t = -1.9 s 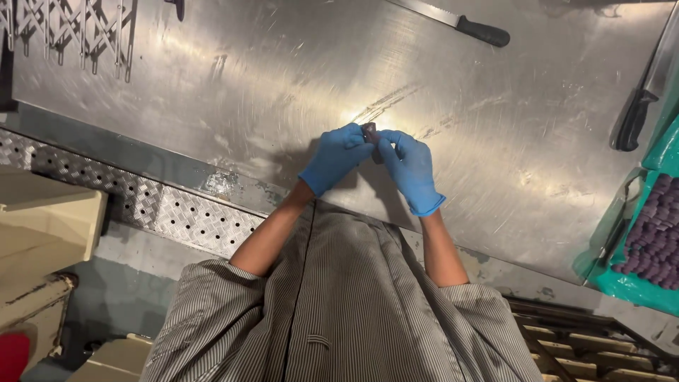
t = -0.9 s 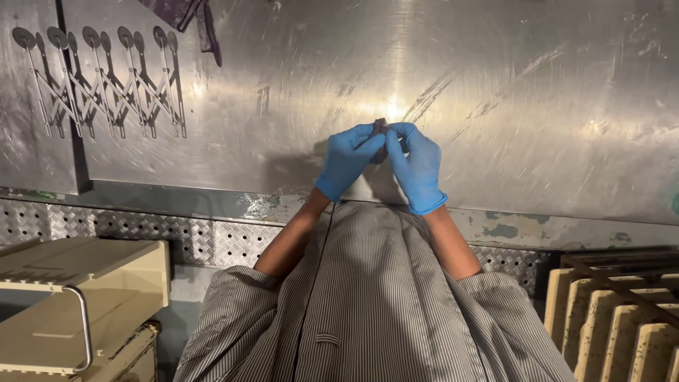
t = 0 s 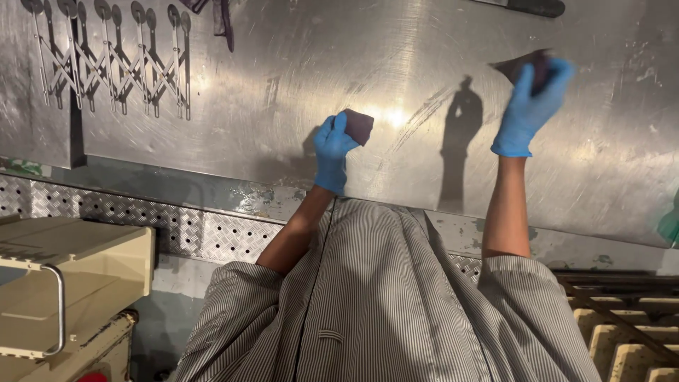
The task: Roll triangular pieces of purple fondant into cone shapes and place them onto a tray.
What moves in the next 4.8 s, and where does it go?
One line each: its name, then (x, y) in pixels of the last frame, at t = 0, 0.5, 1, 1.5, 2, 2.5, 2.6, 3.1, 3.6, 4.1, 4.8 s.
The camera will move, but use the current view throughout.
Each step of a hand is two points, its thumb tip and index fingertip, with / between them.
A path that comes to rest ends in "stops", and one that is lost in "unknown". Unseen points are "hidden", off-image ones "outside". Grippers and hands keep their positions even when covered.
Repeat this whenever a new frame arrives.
purple fondant triangle: (358, 126) (375, 143) (369, 133) (358, 128) (359, 105) (359, 85) (360, 87) (357, 112) stops
purple fondant triangle: (525, 69) (457, 92) stops
left hand: (340, 117)/(347, 118) (357, 138)/(364, 140) (354, 148)/(358, 151) (382, 182)/(370, 147) (383, 178)/(370, 144) (383, 179)/(370, 145) (383, 179)/(370, 144) (353, 175)/(353, 151) (345, 156)/(345, 146) (353, 142)/(345, 134) (356, 154)/(349, 144)
right hand: (524, 69)/(532, 67) (389, 121)/(360, 132) (375, 109)/(364, 111) (359, 113)/(352, 114) (360, 49)/(352, 57) outside outside (373, 153)/(377, 130) (374, 155)/(372, 143) (366, 143)/(367, 133) (361, 154)/(367, 139)

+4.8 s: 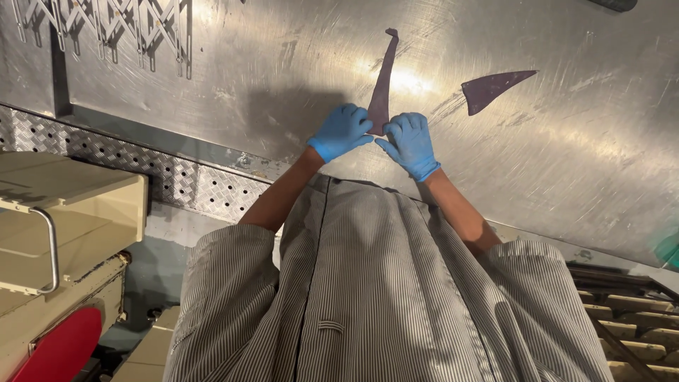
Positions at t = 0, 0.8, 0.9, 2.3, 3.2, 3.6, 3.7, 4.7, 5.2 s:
purple fondant triangle: (381, 98) (382, 94) (381, 95) (383, 88) (400, 88) (417, 106) (422, 110) (526, 162) (533, 169)
left hand: (371, 139)/(365, 127) (374, 133)/(372, 121) (373, 134)/(371, 125) (376, 117)/(376, 101) (396, 91)/(399, 88) (405, 114)/(413, 102) (409, 115)/(418, 102) (510, 169)/(520, 155) (510, 176)/(522, 153)
right hand: (377, 142)/(386, 127) (379, 133)/(381, 122) (380, 132)/(381, 121) (380, 117)/(386, 99) (394, 101)/(417, 61) (417, 119)/(422, 79) (427, 123)/(432, 83) (528, 171)/(537, 134) (532, 180)/(546, 141)

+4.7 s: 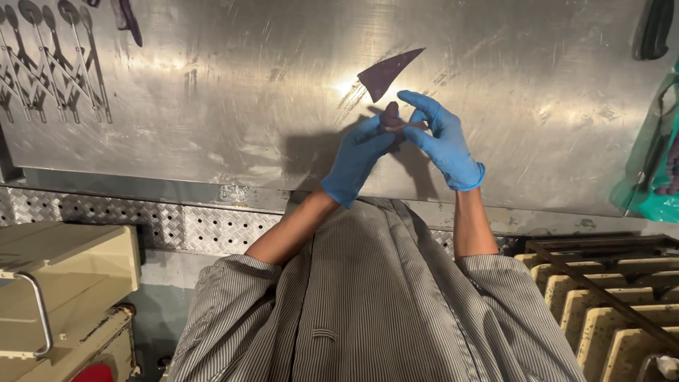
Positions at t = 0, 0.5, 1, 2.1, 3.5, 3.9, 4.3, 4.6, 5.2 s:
purple fondant triangle: (393, 124) (391, 128) (374, 134) (600, 136) outside hidden hidden hidden hidden
purple fondant triangle: (386, 72) (386, 72) (386, 72) (386, 72) (380, 75) (426, 89) (394, 113) (324, 103) (271, 97)
left hand: (388, 136)/(399, 121) (381, 141)/(394, 118) (362, 141)/(377, 126) (603, 125)/(607, 115) (368, 88)/(356, 81) (407, 101)/(399, 77) (386, 127)/(383, 105) (316, 131)/(317, 119) (280, 131)/(261, 117)
right hand: (407, 135)/(402, 97) (403, 140)/(405, 101) (382, 148)/(390, 105) (609, 143)/(606, 122) outside outside (401, 98)/(380, 91) (336, 100)/(331, 91) (277, 83)/(274, 78)

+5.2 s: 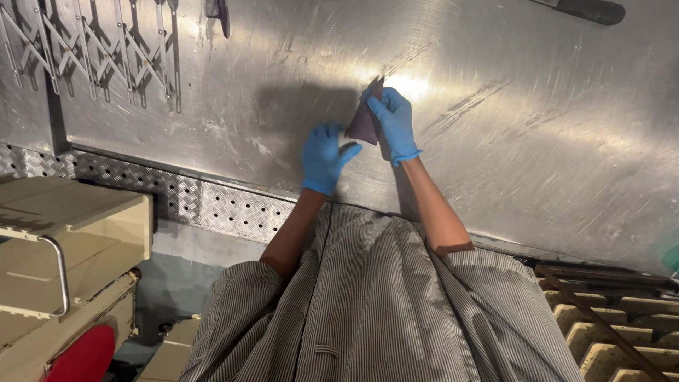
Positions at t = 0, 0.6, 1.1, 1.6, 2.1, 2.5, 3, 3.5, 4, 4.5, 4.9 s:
purple fondant triangle: (366, 117) (362, 108) (371, 79) (370, 89) (369, 99) stops
left hand: (361, 148)/(342, 129) (377, 171)/(369, 132) (381, 170)/(373, 131) (379, 175)/(373, 136) (349, 141)/(351, 115) (342, 134)/(342, 130) (361, 123)/(356, 113) (348, 142)/(352, 128) (358, 132)/(350, 124) (359, 134)/(357, 120) (359, 135)/(359, 122)
right hand: (371, 100)/(368, 94) (363, 95)/(362, 89) (387, 0)/(381, 6) outside (371, 145)/(377, 125) (373, 144)/(376, 135) (367, 132)/(372, 125) (365, 147)/(370, 132) (363, 136)/(374, 126) (361, 128)/(372, 115) (365, 134)/(367, 124)

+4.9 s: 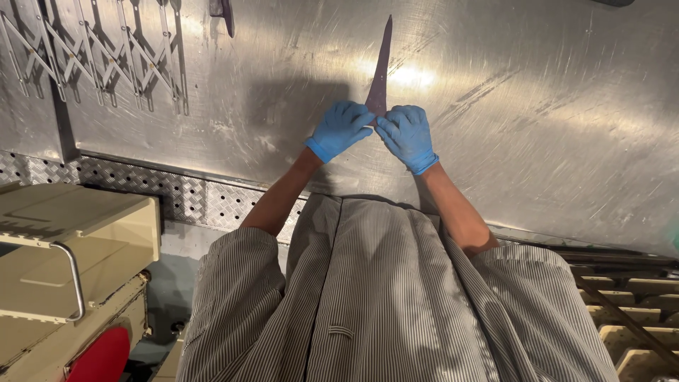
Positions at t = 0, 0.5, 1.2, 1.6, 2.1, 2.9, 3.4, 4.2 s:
purple fondant triangle: (378, 91) (378, 88) (382, 77) (384, 63) (401, 101) (505, 163) (616, 195) (615, 215)
left hand: (368, 129)/(369, 115) (370, 120)/(372, 105) (381, 105)/(378, 85) (387, 89)/(395, 73) (387, 97)/(397, 96) (493, 170)/(505, 155) (606, 208)/(608, 185) (606, 221)/(615, 199)
right hand: (376, 128)/(378, 118) (376, 121)/(381, 105) (380, 105)/(384, 87) (385, 91)/(393, 75) (407, 111)/(413, 74) (519, 175)/(532, 138) (623, 215)/(641, 177) (636, 228)/(655, 189)

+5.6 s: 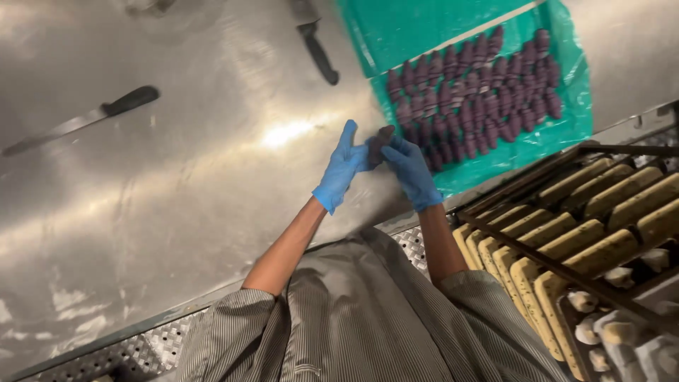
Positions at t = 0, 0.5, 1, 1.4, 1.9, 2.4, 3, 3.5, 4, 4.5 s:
purple fondant triangle: (379, 146) (512, 40) (511, 43) hidden hidden hidden hidden hidden hidden hidden
purple fondant triangle: hidden hidden hidden hidden outside outside (55, 284) outside (45, 303) (18, 301)
purple fondant triangle: hidden hidden hidden hidden outside outside (120, 244) (154, 180) (165, 194) (165, 194)
left hand: (362, 152)/(350, 127) (324, 151)/(324, 139) (272, 172)/(270, 160) (112, 254)/(118, 252) outside outside (79, 273)/(88, 259) (46, 297)/(55, 288) (91, 290)/(95, 285) (96, 288)/(85, 280)
right hand: (387, 150)/(379, 140) (507, 37)/(517, 49) (505, 34)/(520, 51) (446, 75)/(447, 81) (274, 210)/(279, 206) (101, 245)/(105, 231) (119, 238)/(123, 240) (137, 203)/(142, 184) (76, 265)/(69, 272) (17, 275)/(24, 275)

